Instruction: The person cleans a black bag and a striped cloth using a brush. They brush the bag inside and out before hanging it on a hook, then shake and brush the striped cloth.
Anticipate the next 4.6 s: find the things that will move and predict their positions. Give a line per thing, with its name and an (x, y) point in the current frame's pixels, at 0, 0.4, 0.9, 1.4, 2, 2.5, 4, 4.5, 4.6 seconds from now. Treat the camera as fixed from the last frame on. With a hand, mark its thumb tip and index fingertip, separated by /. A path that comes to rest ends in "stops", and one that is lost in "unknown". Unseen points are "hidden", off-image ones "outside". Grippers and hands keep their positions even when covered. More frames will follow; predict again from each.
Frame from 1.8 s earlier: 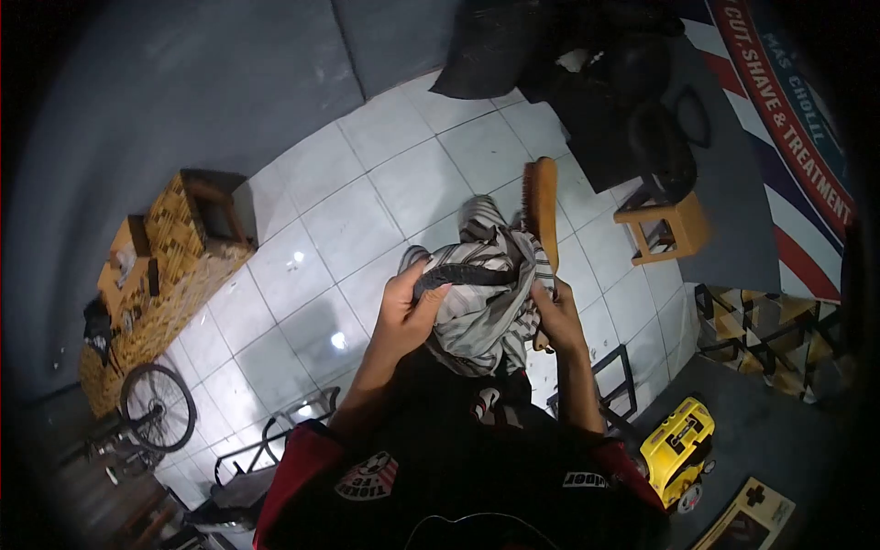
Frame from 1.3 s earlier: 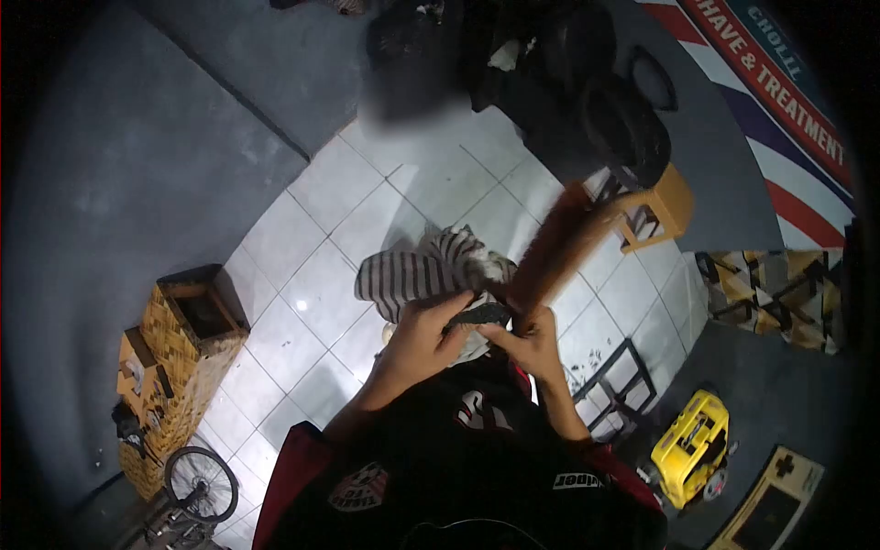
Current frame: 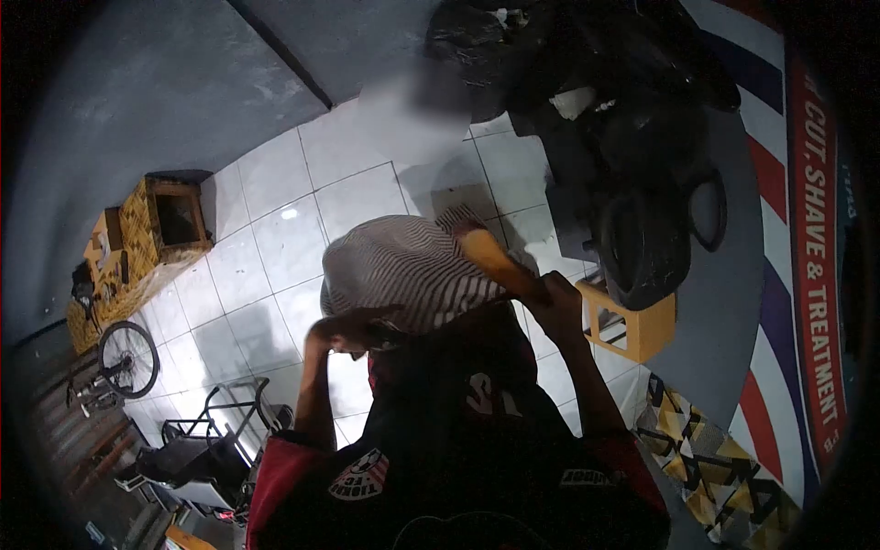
striped cloth with black collar: (406, 272) (472, 274) (495, 287) (499, 343) (480, 328) (445, 297) (495, 360) (510, 377) (512, 371)
wooden hand brush: (495, 261) (547, 283) (543, 284) (615, 92) (496, 236) (516, 272) (554, 305) (549, 269) (545, 291)
left hand: (375, 343)/(392, 321) (469, 346)/(463, 336) (496, 363)/(488, 358) (394, 425)/(374, 443) (421, 373)/(410, 369) (455, 395)/(449, 388) (453, 426)/(445, 414) (467, 397)/(464, 390) (481, 395)/(476, 384)
right hand: (525, 302)/(536, 285) (576, 323)/(568, 300) (580, 298)/(579, 291) (578, 203)/(583, 171) (543, 260)/(547, 251) (556, 296)/(560, 289) (587, 323)/(590, 310) (561, 326)/(558, 318) (552, 330)/(549, 325)

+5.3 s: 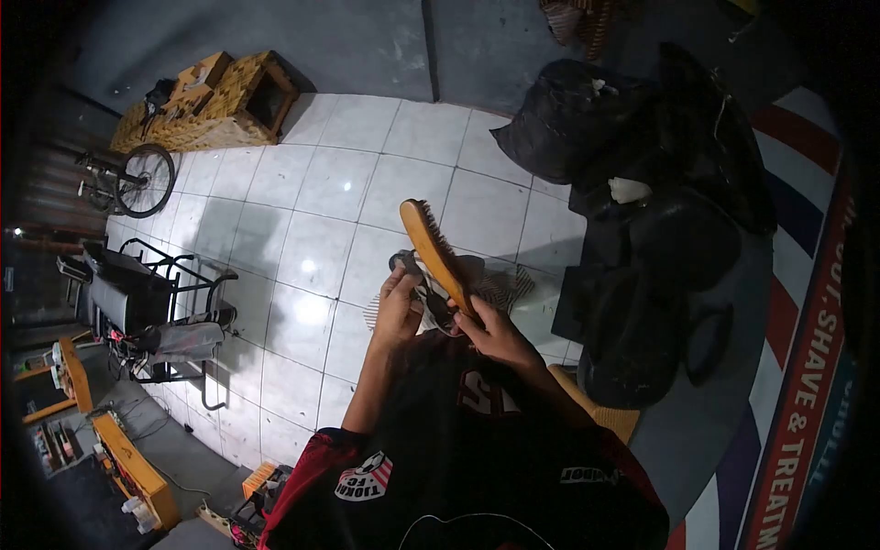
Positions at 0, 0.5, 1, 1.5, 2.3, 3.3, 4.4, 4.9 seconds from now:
striped cloth with black collar: (433, 296) (436, 285) (430, 240) (458, 278) (430, 258) (440, 269) (453, 276) (448, 264)
wooden hand brush: (436, 256) (454, 236) (475, 258) (458, 220) (462, 264) (487, 256) (450, 217) (479, 214)
left hand: (414, 275)/(419, 266) (399, 242)/(413, 242) (371, 174)/(379, 165) (444, 202)/(454, 201) (355, 211)/(387, 193) (405, 241)/(416, 232) (445, 250)/(444, 248) (420, 223)/(422, 229)
right hand: (457, 315)/(457, 308) (490, 273)/(491, 283) (489, 287)/(488, 282) (482, 276)/(478, 276) (487, 291)/(489, 293) (509, 283)/(517, 296) (483, 280)/(479, 294) (508, 255)/(502, 273)

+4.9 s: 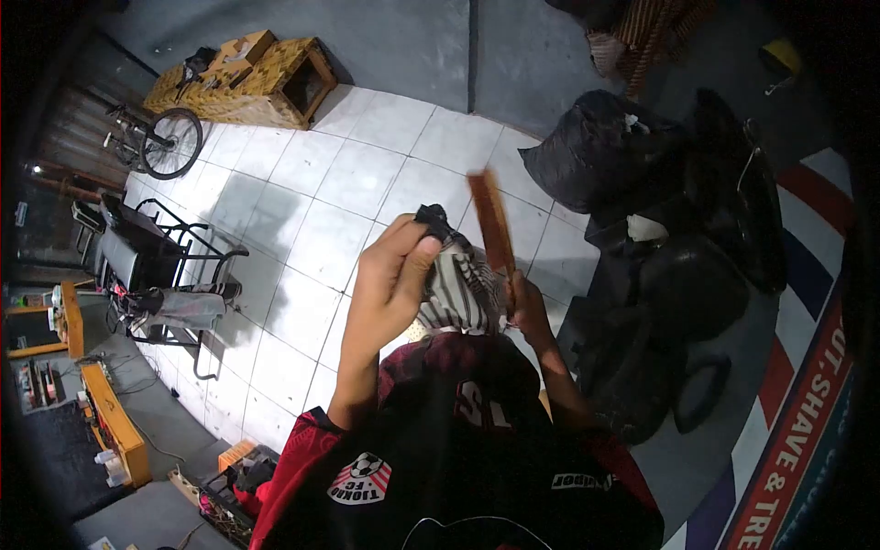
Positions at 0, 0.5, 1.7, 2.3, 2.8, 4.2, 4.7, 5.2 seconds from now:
striped cloth with black collar: (454, 282) (425, 261) (448, 272) (450, 252) (416, 246) (449, 309) (464, 301) (484, 264)
wooden hand brush: (494, 234) (491, 310) (465, 223) (513, 201) (497, 288) (479, 215) (524, 171) (495, 233)
left hand: (434, 238)/(435, 244) (376, 213)/(391, 196) (440, 237)/(433, 212) (433, 239)/(403, 186) (366, 232)/(359, 176) (394, 334)/(419, 332) (441, 305)/(434, 258) (482, 201)/(485, 212)
right hand: (515, 278)/(507, 295) (508, 319)/(512, 317) (490, 287)/(486, 302) (500, 286)/(497, 287) (511, 309)/(513, 317) (459, 292)/(462, 282) (484, 276)/(508, 279) (496, 300)/(491, 299)

